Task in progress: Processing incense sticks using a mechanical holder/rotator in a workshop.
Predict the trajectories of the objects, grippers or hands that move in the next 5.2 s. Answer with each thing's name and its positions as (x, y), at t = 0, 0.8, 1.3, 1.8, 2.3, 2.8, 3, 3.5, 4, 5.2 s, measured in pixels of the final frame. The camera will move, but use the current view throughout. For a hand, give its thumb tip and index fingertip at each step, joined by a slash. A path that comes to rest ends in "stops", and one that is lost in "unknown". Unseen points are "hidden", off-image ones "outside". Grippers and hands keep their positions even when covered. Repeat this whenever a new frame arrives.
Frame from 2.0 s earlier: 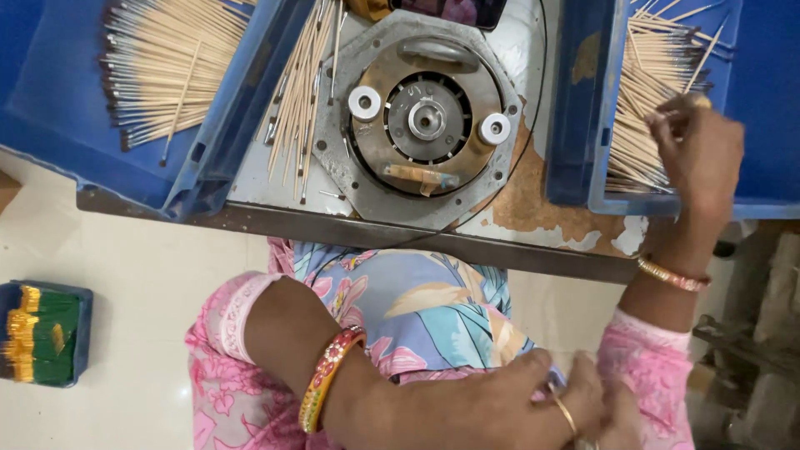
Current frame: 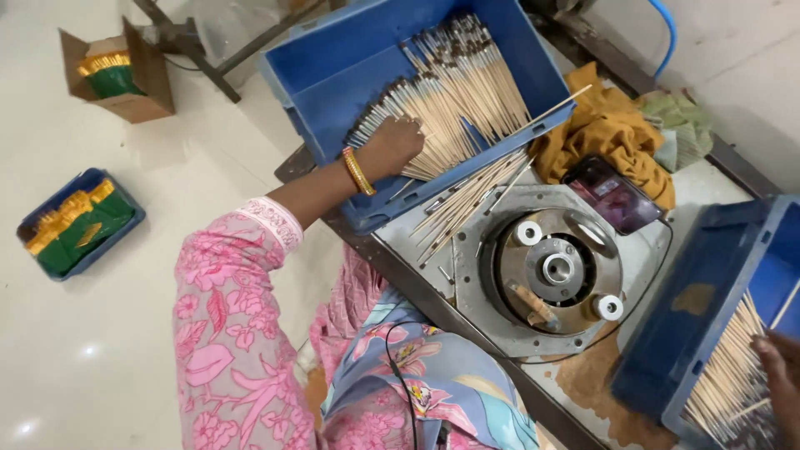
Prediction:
blue plastic bin with a brown patch: (738, 325) (793, 322) (794, 332) (792, 323) (798, 322) (792, 327) stops
large bundle of dark-tipped wooden sticks: (406, 127) (434, 95) (392, 121) (398, 107) (384, 146) (466, 272) (476, 307) (463, 308) (447, 307) (436, 311)
small bunch of wooden sticks: hidden hidden hidden hidden hidden hidden hidden hidden (643, 319) (561, 276)
left hand: (406, 155)/(408, 145) (448, 104)/(472, 88) (403, 129)/(414, 108) (418, 124)/(420, 101) (407, 156)/(406, 142) (503, 273)/(501, 254) (505, 311)/(504, 288) (494, 318)/(495, 302) (480, 291)/(477, 286) (468, 303)/(465, 284)
right hand: (758, 356)/(759, 351) (701, 353)/(718, 362) (667, 333)/(711, 342) (671, 325)/(710, 338) (677, 325)/(710, 348) (579, 272)/(601, 253) (515, 266)/(520, 250) (514, 296)/(530, 282) (639, 310)/(626, 304) (565, 282)/(571, 269)

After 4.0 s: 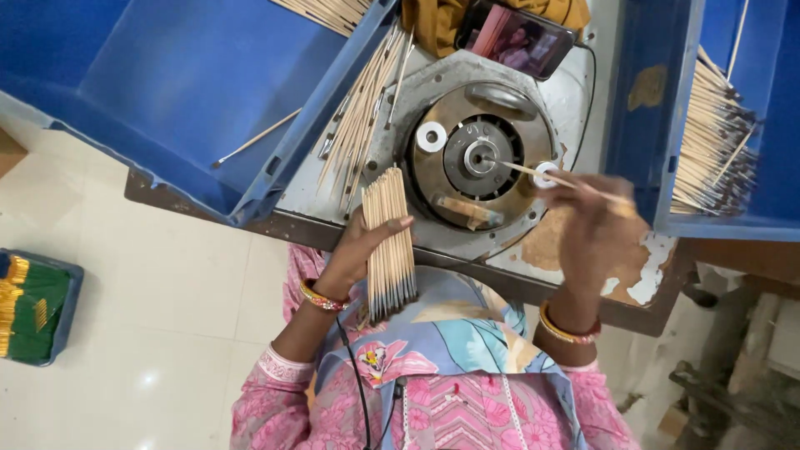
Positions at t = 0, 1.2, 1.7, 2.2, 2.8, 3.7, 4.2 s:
large bundle of dark-tipped wooden sticks: (389, 245) (381, 254) (383, 234) (305, 208) (388, 249) (387, 245) (399, 235)
small bunch of wooden sticks: (569, 184) (484, 165) (475, 189) (446, 162) (489, 161) (493, 157) (453, 202)
left hand: (404, 222)/(403, 215) (397, 239)/(392, 218) (406, 225)/(402, 202) (313, 207)/(320, 215) (402, 215)/(394, 198) (401, 217)/(396, 202) (427, 232)/(423, 211)
right hand: (560, 176)/(548, 173) (490, 169)/(492, 152) (482, 208)/(495, 203) (463, 170)/(462, 169) (508, 179)/(507, 178) (507, 175)/(509, 144) (473, 215)/(478, 208)

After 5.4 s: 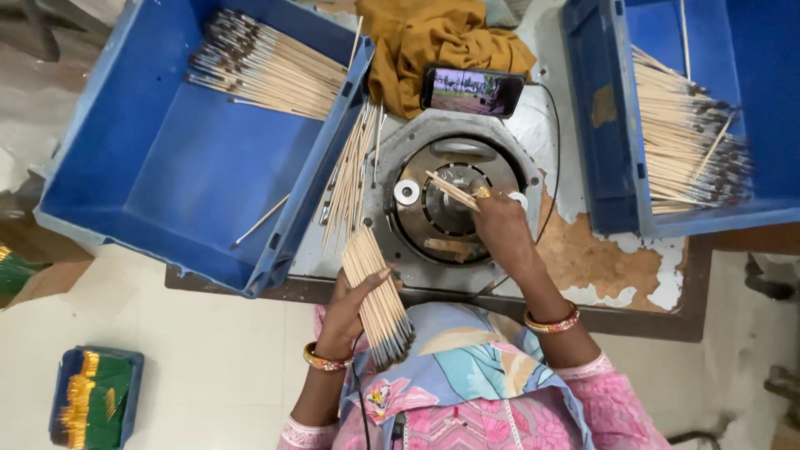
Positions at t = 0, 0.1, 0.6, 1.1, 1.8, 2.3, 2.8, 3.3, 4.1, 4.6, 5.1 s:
large bundle of dark-tipped wooden sticks: (376, 297) (378, 297) (383, 277) (375, 292) (378, 297) (372, 279) (376, 294) (379, 293) (383, 282) (375, 295) (377, 292)
small bunch of wooden sticks: (462, 196) (457, 195) (518, 192) (466, 208) (462, 196) (525, 194) (466, 205) (465, 195) (480, 192) (452, 231) (460, 199)
left hand: (382, 272)/(380, 259) (385, 279)/(383, 263) (406, 270)/(399, 251) (391, 281)/(382, 261) (384, 279)/(384, 264) (395, 265)/(390, 252) (390, 280)/(387, 265) (377, 258)/(378, 250) (404, 266)/(398, 254) (399, 278)/(394, 265) (395, 272)/(385, 257)
right hand: (476, 206)/(473, 188) (470, 201)/(463, 188) (501, 196)/(500, 195) (468, 222)/(453, 210) (478, 201)/(475, 182) (498, 211)/(492, 204) (466, 211)/(470, 206) (493, 207)/(493, 203) (506, 199)/(499, 184) (455, 237)/(444, 216) (477, 213)/(475, 185)

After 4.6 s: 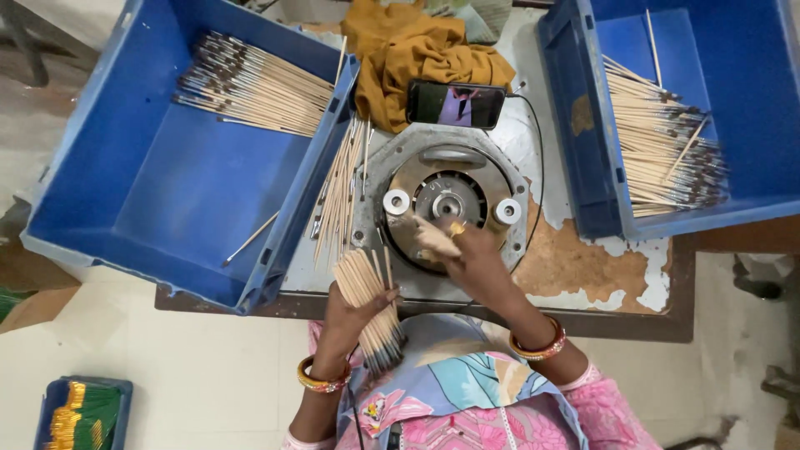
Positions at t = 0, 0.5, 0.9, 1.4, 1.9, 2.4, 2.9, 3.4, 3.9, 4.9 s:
large bundle of dark-tipped wooden sticks: (368, 307) (371, 305) (374, 308) (372, 306) (386, 295) (376, 308) (375, 290) (383, 302) (385, 310) (375, 304)
small bunch of wooden sticks: (440, 240) (447, 208) (427, 244) (448, 209) (423, 261) (443, 207) (512, 206) (446, 208) (453, 212) (446, 209)
left hand: (391, 289)/(386, 277) (387, 283)/(377, 270) (396, 294)/(388, 280) (373, 273)/(374, 264) (406, 289)/(400, 267) (383, 285)/(381, 270) (396, 273)/(393, 264) (395, 289)/(387, 267) (390, 276)/(388, 269) (387, 283)/(380, 268)
right hand: (443, 246)/(432, 226) (464, 222)/(461, 194) (435, 249)/(435, 222) (461, 220)/(461, 196) (442, 279)/(445, 268) (460, 208)/(457, 192) (487, 208)/(485, 200) (459, 220)/(453, 206) (473, 215)/(469, 202) (462, 210)/(465, 202)

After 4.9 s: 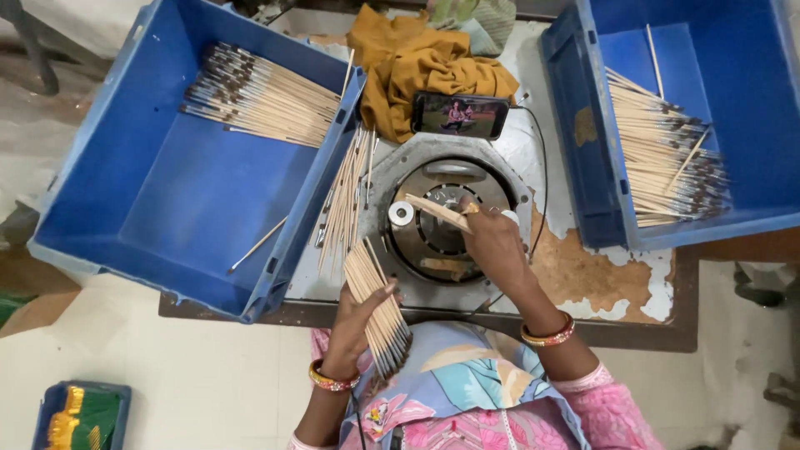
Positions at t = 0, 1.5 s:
small bunch of wooden sticks: (448, 215) (494, 219)
right hand: (464, 216)/(466, 208) (477, 226)/(473, 221)

